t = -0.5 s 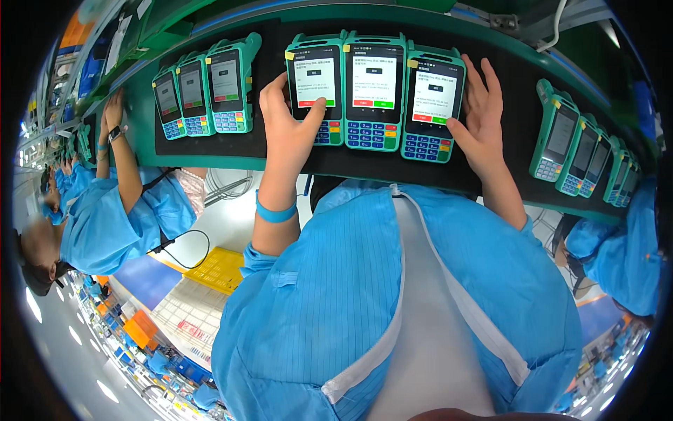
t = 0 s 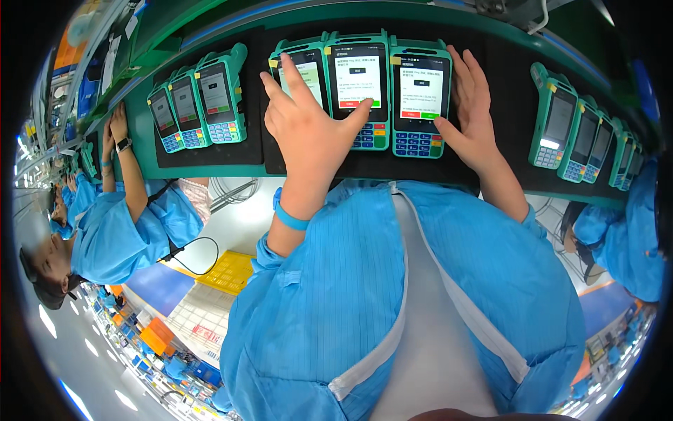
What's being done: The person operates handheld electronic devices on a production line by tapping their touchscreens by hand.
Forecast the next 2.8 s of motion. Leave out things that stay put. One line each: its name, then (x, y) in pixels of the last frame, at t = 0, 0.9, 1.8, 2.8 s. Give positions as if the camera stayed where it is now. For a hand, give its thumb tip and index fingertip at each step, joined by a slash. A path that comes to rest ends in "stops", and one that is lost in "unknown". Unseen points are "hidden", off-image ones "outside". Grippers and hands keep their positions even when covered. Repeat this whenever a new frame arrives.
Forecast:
left hand: (358, 103)/(279, 61) (259, 124)/(250, 105) (230, 128)/(220, 113) (182, 122)/(173, 111)

